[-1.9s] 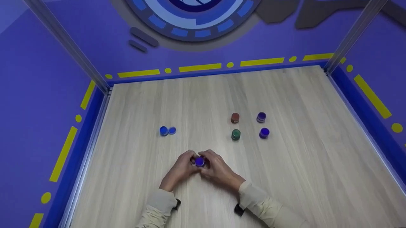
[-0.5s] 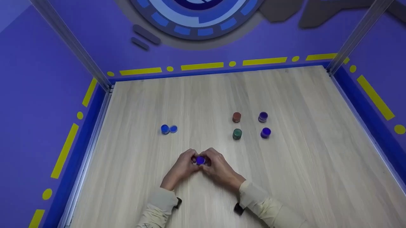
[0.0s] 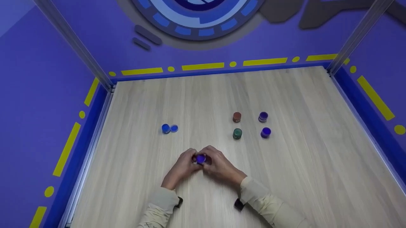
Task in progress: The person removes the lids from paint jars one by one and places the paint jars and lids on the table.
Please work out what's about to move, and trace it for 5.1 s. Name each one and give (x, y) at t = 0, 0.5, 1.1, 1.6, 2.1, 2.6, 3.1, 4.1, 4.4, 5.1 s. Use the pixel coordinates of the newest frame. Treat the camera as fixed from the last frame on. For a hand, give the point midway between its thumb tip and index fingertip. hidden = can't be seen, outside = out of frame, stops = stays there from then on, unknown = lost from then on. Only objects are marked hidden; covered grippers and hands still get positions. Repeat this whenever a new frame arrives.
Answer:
dark blue-purple paint jar: (200, 161) (201, 161) (201, 158) (200, 146) (196, 134) (194, 126) stops
clear lid with purple paint: (200, 159) (207, 156) (217, 151) (222, 149) (223, 146) (221, 142) (218, 132) (210, 111) (208, 112) (203, 120)
left hand: (203, 165) (204, 163) (205, 160) (204, 148) (201, 136) (198, 128) stops
right hand: (203, 162) (209, 159) (219, 153) (223, 151) (225, 149) (223, 144) (220, 134) (212, 114) (210, 113) (205, 121)

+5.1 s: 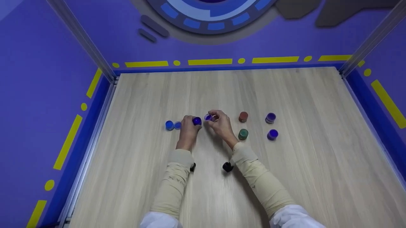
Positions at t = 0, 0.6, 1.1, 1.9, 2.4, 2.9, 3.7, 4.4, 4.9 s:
green paint jar: (243, 134) (243, 134) (243, 134) (243, 134) (243, 134) (243, 134) (234, 142) (222, 154) (216, 160)
left hand: (201, 125) (201, 126) (201, 125) (201, 125) (202, 125) (201, 127) (197, 133) (213, 155) (217, 161)
right hand: (210, 120) (209, 124) (209, 123) (237, 127) (250, 127) (251, 128) (239, 143) (227, 155) (221, 162)

